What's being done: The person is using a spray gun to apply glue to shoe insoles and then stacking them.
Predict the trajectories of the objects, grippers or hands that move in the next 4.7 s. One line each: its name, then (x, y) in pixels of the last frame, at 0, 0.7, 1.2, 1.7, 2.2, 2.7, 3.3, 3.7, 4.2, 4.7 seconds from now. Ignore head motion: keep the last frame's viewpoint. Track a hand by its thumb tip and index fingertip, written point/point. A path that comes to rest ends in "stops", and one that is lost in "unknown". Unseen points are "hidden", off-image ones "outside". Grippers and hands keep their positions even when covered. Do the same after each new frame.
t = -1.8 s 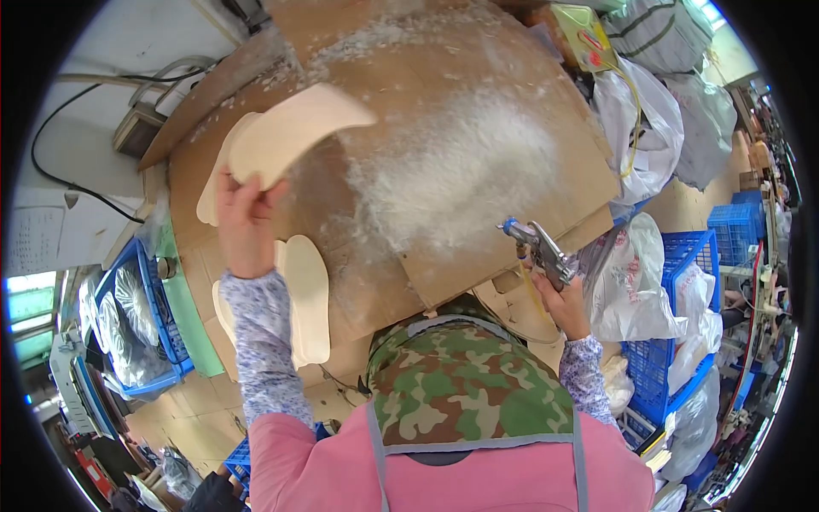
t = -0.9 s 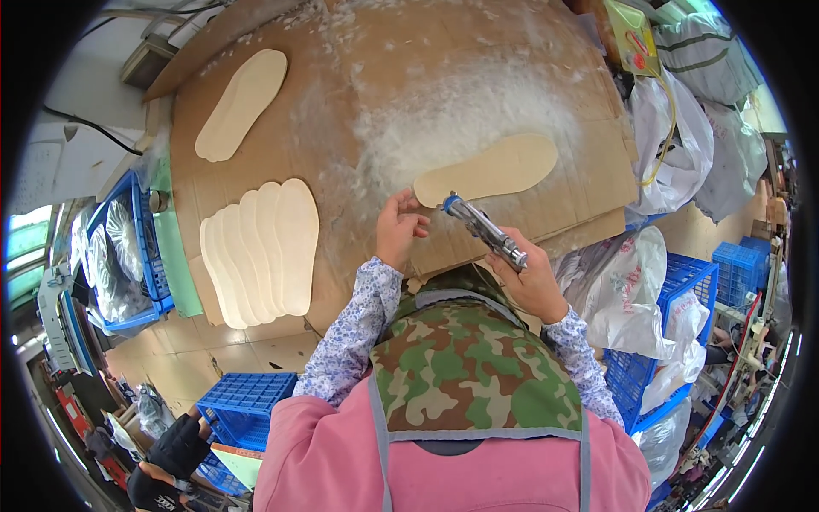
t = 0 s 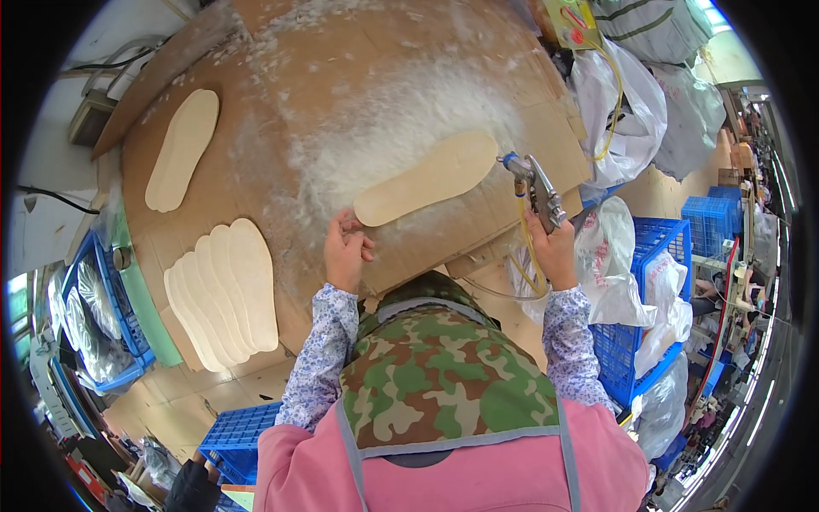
metal glue spray gun: (537, 187) (452, 256) (491, 230) (526, 195) (482, 233) (566, 192) (467, 191) (438, 205) (476, 230) (523, 223)
cream insole: (427, 179) (429, 177) (427, 180) (425, 178) (426, 177) (408, 181) (264, 282) stops
cream insole: (183, 150) (183, 150) (183, 150) (183, 150) (183, 150) (183, 150) (183, 150) (183, 150) (191, 144) (272, 103)
left hand: (357, 235)/(352, 210) (358, 231)/(356, 206) (357, 227)/(354, 207) (357, 221)/(350, 200) (358, 214)/(351, 195) (352, 224)/(344, 190) (286, 350)/(263, 341) (206, 277)/(196, 266) (176, 193)/(167, 193) (207, 118)/(214, 119)
right hand: (528, 215)/(534, 205) (459, 283)/(461, 261) (490, 256)/(496, 237) (521, 222)/(526, 211) (491, 257)/(492, 236) (559, 220)/(555, 209) (472, 222)/(467, 201) (442, 236)/(434, 220) (468, 261)/(466, 245) (513, 252)/(510, 241)

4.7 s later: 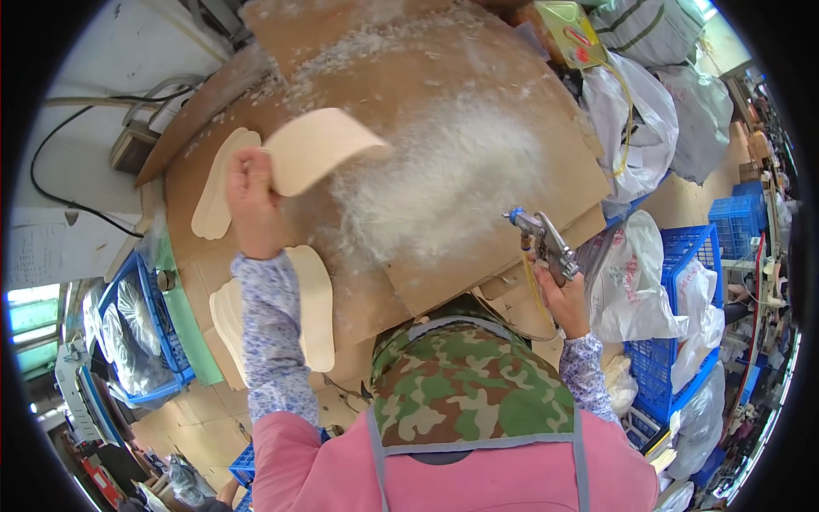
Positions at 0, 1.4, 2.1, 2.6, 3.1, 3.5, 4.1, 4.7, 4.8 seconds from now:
metal glue spray gun: (546, 242) (515, 208) (489, 240) (532, 200) (560, 186) (536, 230) (477, 277) (570, 193) (584, 181)
cream insole: (317, 145) (454, 198) (454, 196) (455, 198) (457, 198) (455, 198) stops
left hand: (260, 156)/(265, 157) (405, 258)/(393, 236) (406, 254)/(394, 233) (408, 257)/(395, 235) (407, 260)/(394, 239) (404, 262)/(394, 240) (400, 260)/(391, 237) (404, 242)/(395, 223) (402, 242)/(392, 223)
right hand: (539, 270)/(536, 260) (518, 232)/(517, 218) (502, 261)/(498, 242) (533, 224)/(533, 209) (555, 210)/(559, 202) (536, 254)/(539, 238) (489, 297)/(488, 277) (564, 221)/(564, 217) (573, 207)/(569, 209)

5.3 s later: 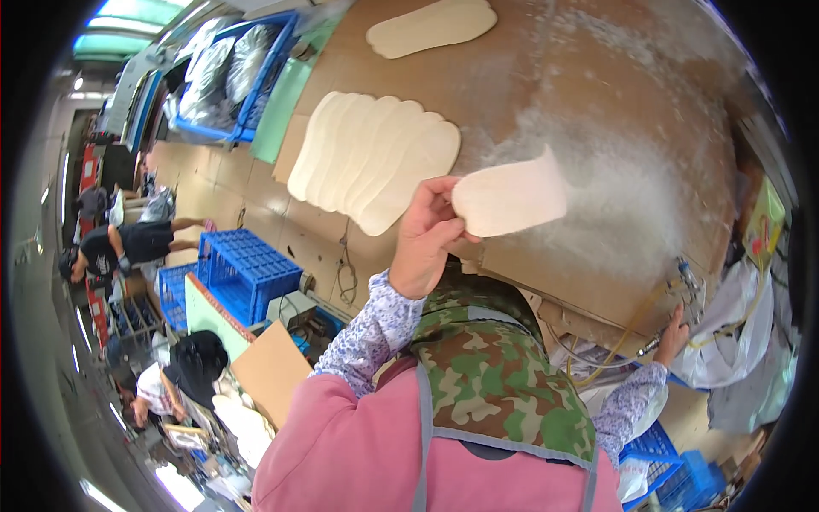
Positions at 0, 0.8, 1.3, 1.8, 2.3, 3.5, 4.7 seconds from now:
cream insole: (511, 196) (417, 194) (431, 184) (421, 187) stops
left hand: (465, 224)/(464, 183) (358, 233)/(352, 206) (381, 239)/(374, 222) (374, 255)/(366, 237) (305, 206)/(298, 198) (345, 206)/(355, 187) (372, 40)/(374, 36)
right hand: (681, 308)/(677, 309) (496, 190)/(464, 184) (472, 175)/(464, 171) (452, 217)/(461, 202) (430, 235)/(438, 225) (435, 238)/(443, 225) (653, 345)/(668, 349)

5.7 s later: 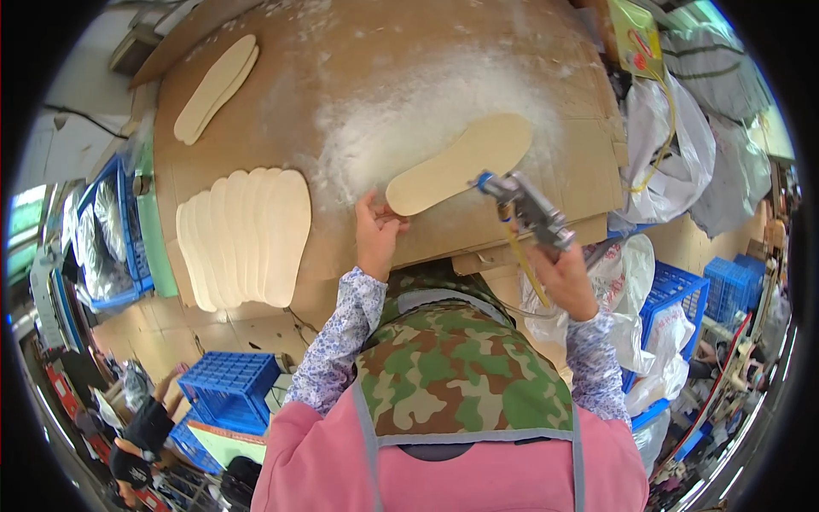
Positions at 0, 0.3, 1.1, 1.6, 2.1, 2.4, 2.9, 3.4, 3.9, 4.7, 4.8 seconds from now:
metal glue spray gun: (529, 209) (453, 235) (551, 165) (532, 207) (470, 248) (468, 248) (545, 188) (553, 206) (602, 150) (583, 141) (583, 141)
cream insole: (459, 164) (458, 164) (458, 165) (459, 163) (458, 164) (458, 164) (458, 164) (461, 164) (459, 164) (310, 260) (299, 260)
left hand: (394, 218)/(377, 194) (396, 222)/(381, 194) (391, 221)/(385, 195) (387, 221)/(385, 195) (386, 221)/(375, 191) (384, 222)/(371, 193) (384, 219)/(375, 193) (388, 211)/(384, 191) (389, 206)/(383, 189) (287, 342)/(274, 325) (286, 338)/(275, 326)
right hand: (530, 253)/(527, 229) (481, 261)/(475, 240) (552, 196)/(554, 183) (538, 235)/(542, 219) (488, 278)/(489, 255) (485, 277)/(485, 253) (545, 215)/(549, 202) (552, 233)/(557, 219) (588, 171)/(582, 168) (367, 215)/(348, 212) (342, 222)/(330, 218)

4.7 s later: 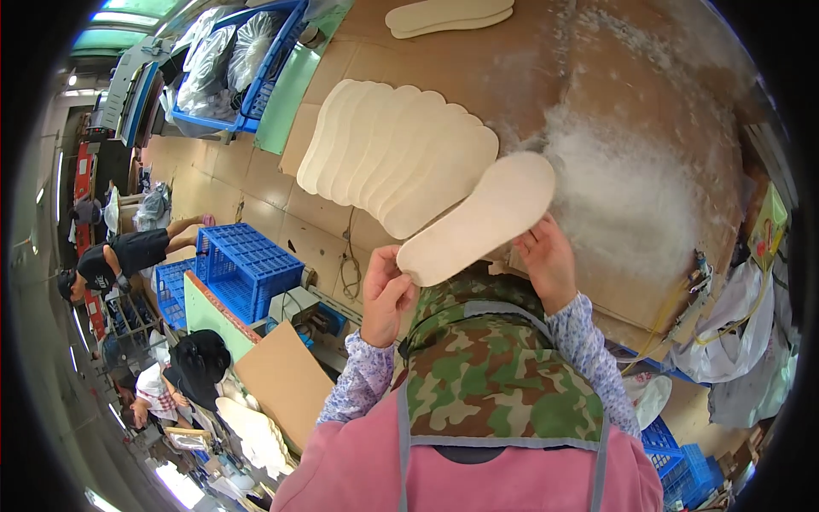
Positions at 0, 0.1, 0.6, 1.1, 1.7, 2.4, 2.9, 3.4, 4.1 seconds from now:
cream insole: (479, 220) (455, 211) (457, 199) (453, 195) (442, 184) (440, 168) (315, 257) (253, 409) (235, 441)
fanned row of cream insoles: (393, 151) (393, 151) (393, 151) (387, 154) (385, 151) (376, 156) (276, 260) (259, 422) (250, 466)
left hand: (407, 277)/(404, 252) (393, 270)/(390, 251) (387, 246)/(374, 241) (323, 197)/(318, 194) (325, 182)/(317, 166) (334, 207)/(315, 193) (261, 327)/(247, 321) (279, 456)/(275, 457) (280, 477)/(281, 483)
right hand: (546, 221)/(529, 206) (515, 209)/(505, 198) (491, 224)/(505, 212) (446, 240)/(444, 233) (452, 213)/(447, 201) (448, 196)/(427, 179) (342, 260)/(332, 241) (270, 396)/(256, 388) (245, 433)/(242, 435)

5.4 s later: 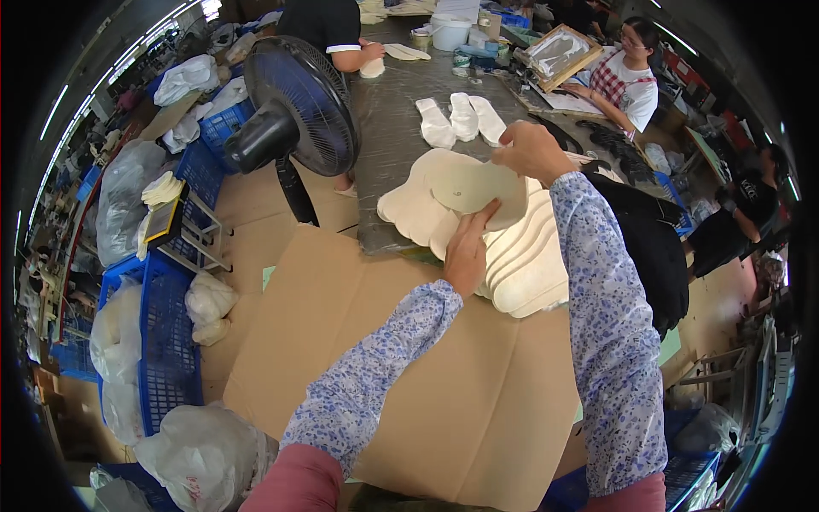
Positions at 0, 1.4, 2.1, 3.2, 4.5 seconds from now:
fanned row of cream insoles: (486, 230) (481, 212) (465, 225) (471, 215) (465, 221)
left hand: (475, 235)/(495, 199) (469, 222)/(462, 203) (443, 245)/(446, 228) (428, 231)/(435, 217) (425, 256)/(426, 255)
right hand: (496, 141)/(510, 137) (372, 205)/(375, 198) (435, 184)/(419, 175) (479, 144)/(483, 144) (500, 196)/(482, 185)

